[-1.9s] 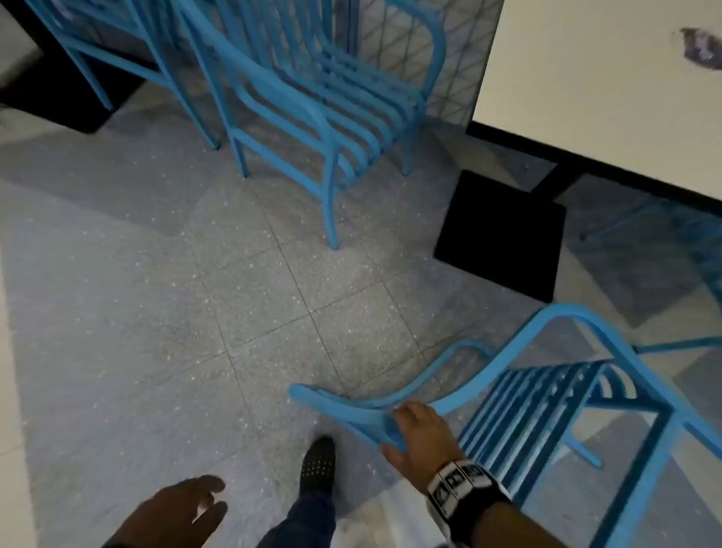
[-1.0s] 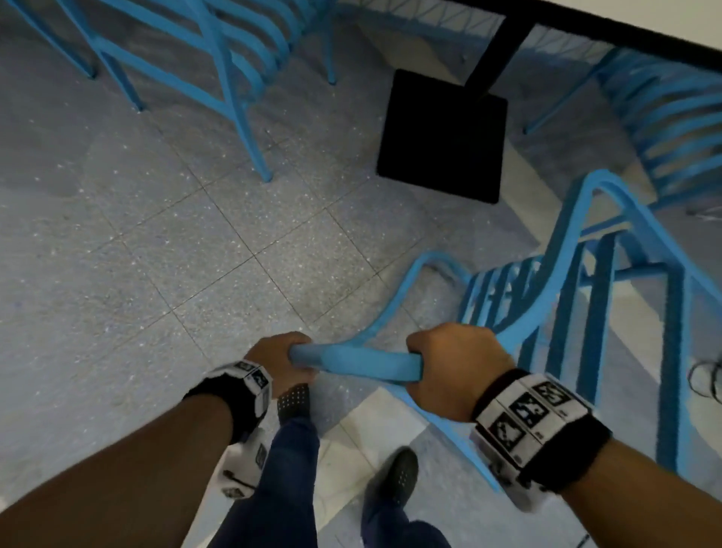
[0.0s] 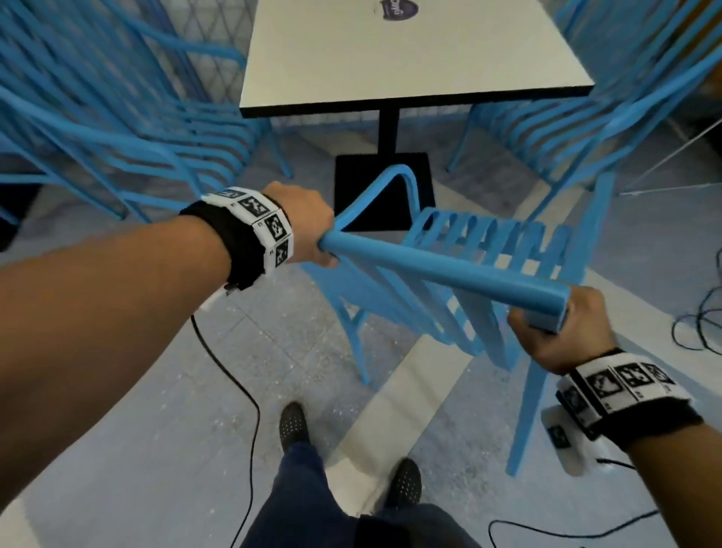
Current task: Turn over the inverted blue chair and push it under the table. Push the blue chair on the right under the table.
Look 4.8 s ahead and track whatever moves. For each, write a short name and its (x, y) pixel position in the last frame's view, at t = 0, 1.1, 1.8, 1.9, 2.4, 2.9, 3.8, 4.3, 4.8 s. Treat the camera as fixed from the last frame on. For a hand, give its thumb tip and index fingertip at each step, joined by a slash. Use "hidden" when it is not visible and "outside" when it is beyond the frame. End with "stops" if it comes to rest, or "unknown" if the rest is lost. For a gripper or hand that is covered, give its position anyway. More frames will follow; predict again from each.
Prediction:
blue slatted armchair: (468, 271) (387, 305) (384, 309) (384, 315) (390, 285) (389, 253) (390, 239) (397, 248) (397, 248)
left hand: (342, 263)/(312, 246) (370, 384)/(346, 367) (338, 414)/(308, 387) (354, 425)/(315, 395) (398, 364)/(345, 338) (401, 272)/(351, 269) (394, 231)/(356, 248) unknown
right hand: (516, 312)/(529, 319) (552, 420)/(530, 382) (444, 406)/(481, 405) (449, 419)/(488, 411) (469, 357)/(488, 328) (463, 264)/(484, 252) (456, 248)/(479, 254) unknown

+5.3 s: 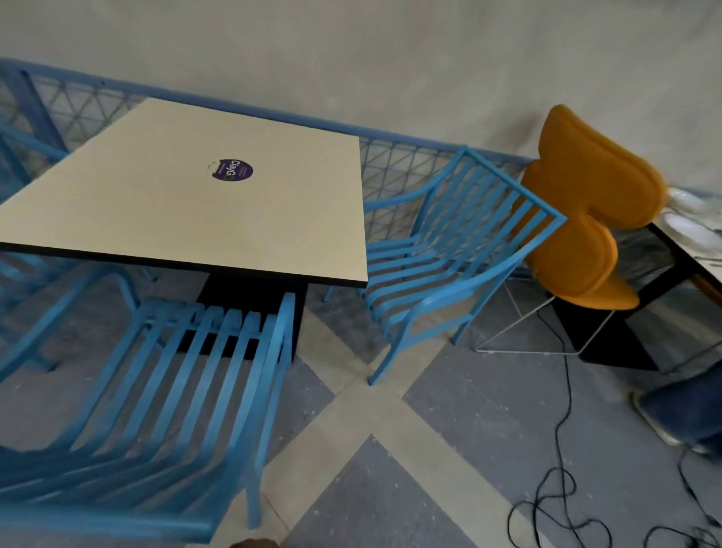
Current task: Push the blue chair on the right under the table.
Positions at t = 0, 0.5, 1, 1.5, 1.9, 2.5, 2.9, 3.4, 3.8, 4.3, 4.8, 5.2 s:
blue slatted armchair: (440, 260) (440, 260) (440, 260) hidden hidden hidden (428, 274) (422, 275) (415, 267) (422, 264) stops

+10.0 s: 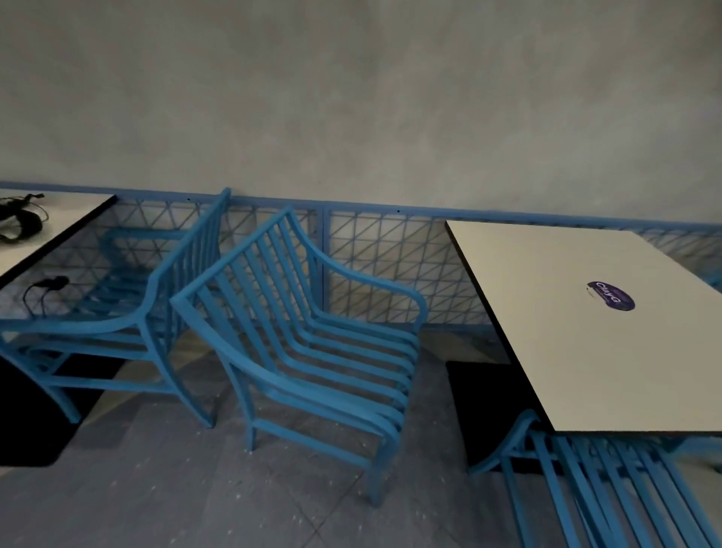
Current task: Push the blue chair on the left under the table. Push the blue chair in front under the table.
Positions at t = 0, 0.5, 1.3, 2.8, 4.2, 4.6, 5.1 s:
blue slatted armchair: (310, 345) (310, 345) (297, 346) (368, 334) (378, 328) stops

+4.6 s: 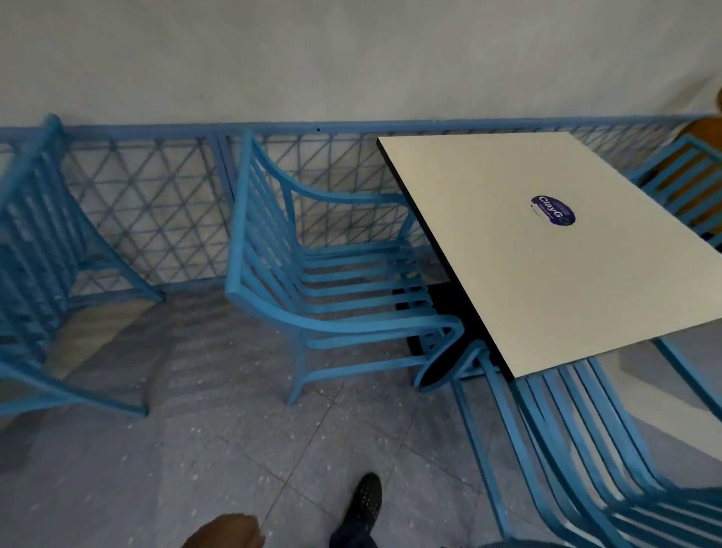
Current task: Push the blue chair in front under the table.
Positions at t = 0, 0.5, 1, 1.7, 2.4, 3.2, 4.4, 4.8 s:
blue slatted armchair: (598, 463) (598, 463) (598, 463) (598, 463) (598, 463) (595, 458) (585, 455) (588, 437)

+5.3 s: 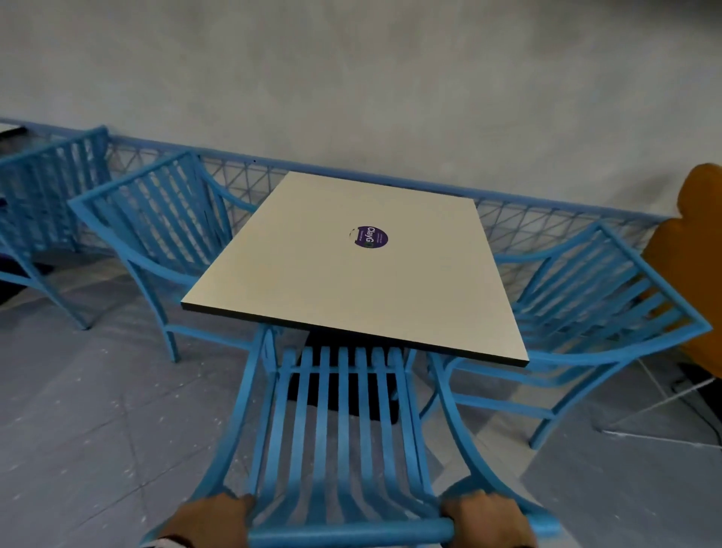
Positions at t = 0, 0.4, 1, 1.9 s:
blue slatted armchair: (341, 446) (348, 429) (329, 422) (333, 399)
right hand: (441, 528)/(441, 505) (454, 496)/(451, 508) (395, 485)/(396, 484) (380, 433)/(387, 432)

